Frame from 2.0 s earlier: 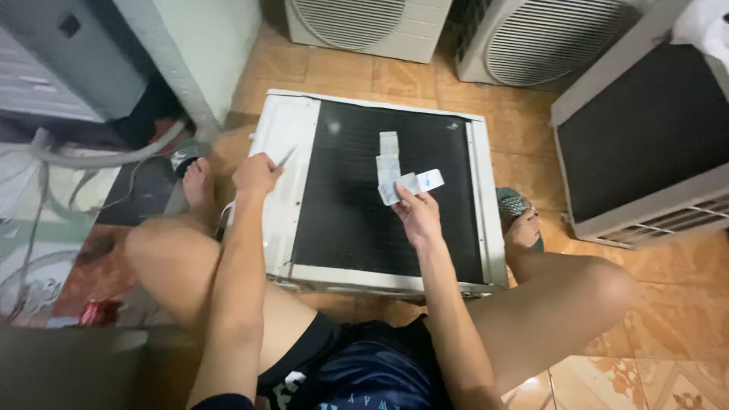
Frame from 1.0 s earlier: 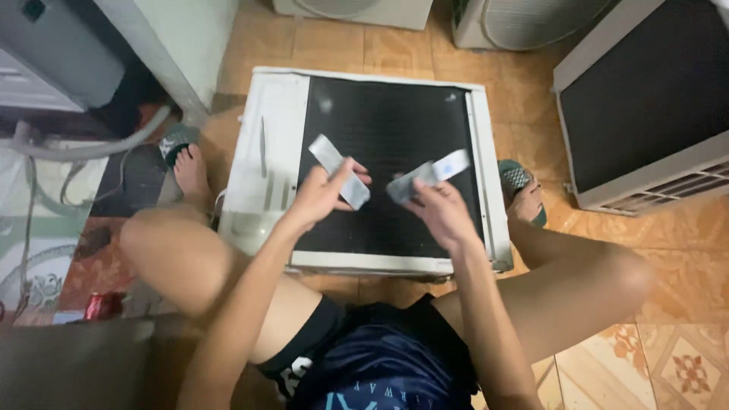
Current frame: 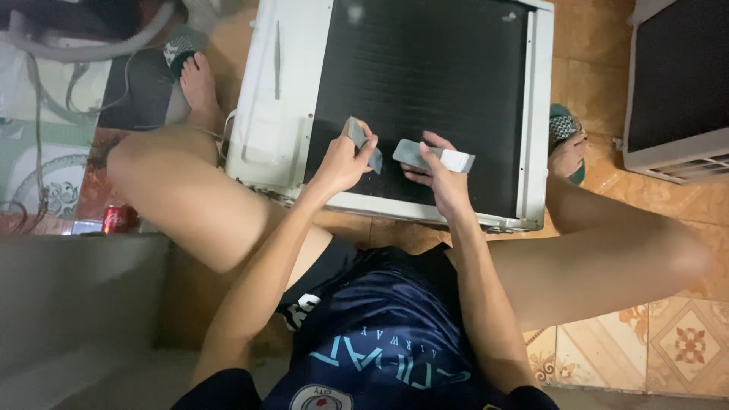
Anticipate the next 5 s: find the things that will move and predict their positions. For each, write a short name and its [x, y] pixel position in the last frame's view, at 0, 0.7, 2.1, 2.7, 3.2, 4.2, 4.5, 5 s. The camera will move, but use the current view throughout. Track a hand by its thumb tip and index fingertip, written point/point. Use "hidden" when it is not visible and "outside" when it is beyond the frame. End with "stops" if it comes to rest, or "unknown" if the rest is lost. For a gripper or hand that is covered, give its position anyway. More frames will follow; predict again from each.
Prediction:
metal strip with white label: [434, 158] [418, 166] [415, 165] [420, 164] [417, 164] [415, 166] [419, 161] [424, 165]
left hand: [375, 143]/[371, 138] [377, 161]/[371, 146] [378, 161]/[373, 145] [378, 161]/[372, 144] [378, 159]/[373, 145] [379, 160]/[374, 146] [377, 154]/[370, 137] [378, 161]/[373, 144]
right hand: [424, 146]/[426, 137] [395, 170]/[403, 156] [396, 170]/[399, 157] [399, 170]/[401, 156] [399, 171]/[400, 156] [399, 171]/[398, 157] [407, 164]/[409, 151] [408, 169]/[410, 155]

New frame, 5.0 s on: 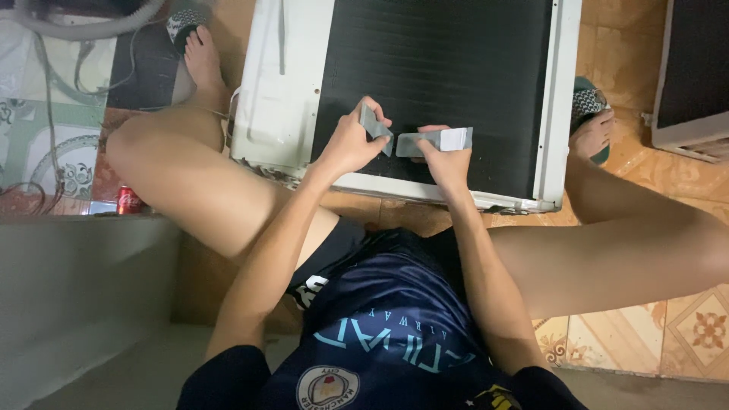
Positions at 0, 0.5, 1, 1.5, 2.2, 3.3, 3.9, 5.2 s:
right hand: [417, 147]/[419, 132] [413, 145]/[416, 133] [415, 148]/[414, 135] [415, 147]/[414, 134] [414, 146]/[413, 134] [411, 148]/[412, 137] [415, 150]/[412, 137] [426, 139]/[435, 124]

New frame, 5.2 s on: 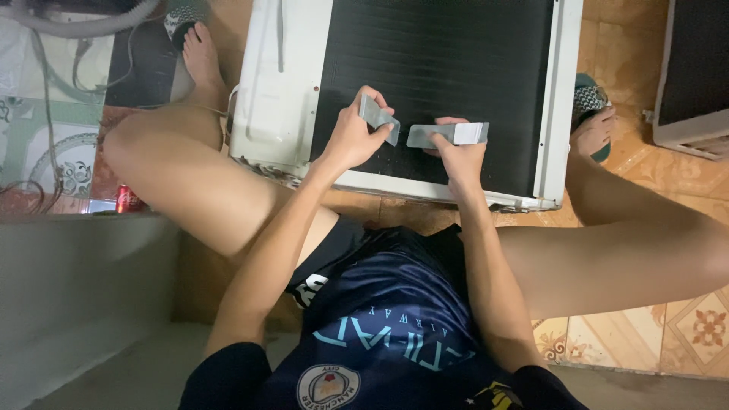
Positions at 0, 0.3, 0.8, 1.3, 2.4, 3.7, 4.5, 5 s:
plain metal strip: [379, 118] [376, 122] [378, 145] [384, 144] [391, 145] [392, 142] [393, 143] [398, 143]
metal strip with white label: [448, 134] [455, 136] [468, 156] [455, 155] [447, 156] stops
left hand: [388, 126]/[383, 108] [388, 126]/[388, 116] [392, 154]/[383, 137] [396, 158]/[398, 136] [396, 160]/[407, 136] [401, 159]/[408, 140] [400, 160]/[407, 142] [404, 156]/[410, 142]
right hand: [429, 137]/[438, 123] [434, 138]/[446, 125] [447, 158]/[458, 142] [434, 152]/[452, 161] [428, 160]/[437, 145] [431, 155]/[434, 141] [432, 157]/[436, 146] [432, 154]/[436, 149]

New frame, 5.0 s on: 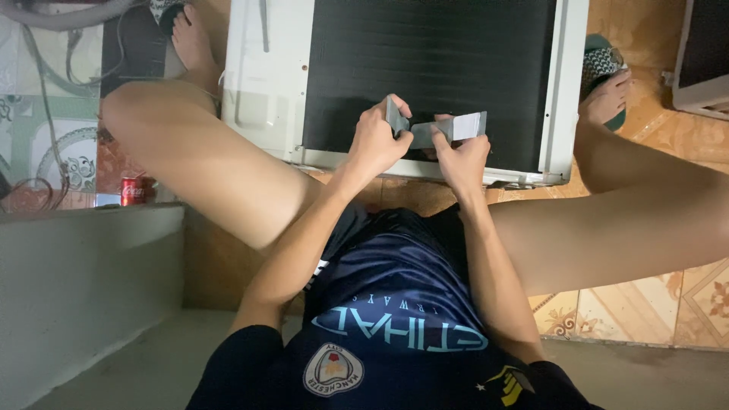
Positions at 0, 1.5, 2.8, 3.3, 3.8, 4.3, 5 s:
plain metal strip: [396, 120] [391, 130] [388, 118] [382, 106] [373, 94] [380, 93] [392, 78]
metal strip with white label: [448, 130] [450, 136] [455, 127] [467, 113] [473, 92] [464, 92] [437, 112]
left hand: [403, 134]/[408, 118] [398, 137]/[402, 129] [406, 116]/[398, 104] [408, 109]/[393, 90] [384, 97]/[379, 77] [365, 77]/[380, 62] [387, 87]/[382, 69]
right hand: [433, 130]/[437, 125] [429, 137]/[435, 127] [429, 125]/[443, 106] [460, 94]/[463, 111] [484, 101]/[471, 107] [445, 107]/[451, 100] [426, 111]/[424, 129]

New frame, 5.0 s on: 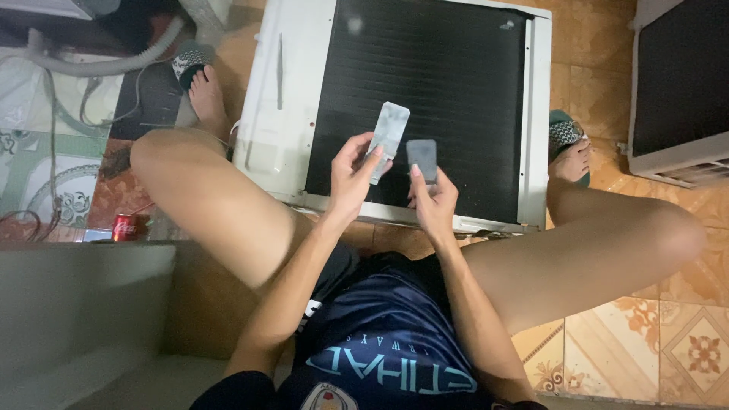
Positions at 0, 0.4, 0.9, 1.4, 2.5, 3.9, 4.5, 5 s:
plain metal strip: [385, 140] [388, 144] [388, 146] [384, 160] [425, 174] [438, 180] stops
metal strip with white label: [424, 169] [416, 170] [438, 161] [430, 169] [521, 195] [499, 185] stops
left hand: [380, 147]/[376, 133] [380, 149]/[379, 140] [380, 151]/[380, 144] [380, 156]/[369, 133] [447, 182]/[437, 164] [447, 187]/[447, 176] stops
right hand: [415, 168]/[413, 183] [406, 170]/[406, 189] [431, 160]/[423, 172] [434, 162]/[478, 135] [495, 191]/[521, 181] [483, 181]/[488, 189] [480, 187]/[494, 183] [483, 186]/[494, 185]

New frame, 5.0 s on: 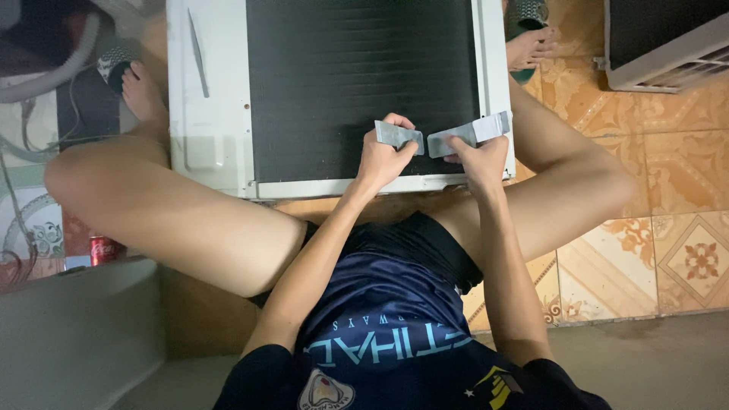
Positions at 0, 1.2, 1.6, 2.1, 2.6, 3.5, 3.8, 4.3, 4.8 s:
plain metal strip: [399, 137] [399, 144] [399, 142] [399, 144] [399, 144] [382, 149] [380, 156] stops
metal strip with white label: [468, 134] [491, 133] [497, 134] [490, 136] [488, 137] [467, 143] [451, 152] [442, 153] [440, 154]
left hand: [410, 145]/[411, 130] [412, 148]/[410, 135] [413, 147]/[413, 134] [412, 148]/[412, 136] [412, 149]/[409, 135] [397, 157]/[394, 143] [394, 165]/[393, 150] stops
right hand: [448, 134]/[461, 131] [467, 137]/[479, 127] [471, 135]/[483, 124] [470, 135]/[481, 127] [464, 140]/[477, 127] [448, 147]/[457, 130] [429, 157]/[438, 146] [423, 158]/[431, 147] [422, 155]/[431, 149]

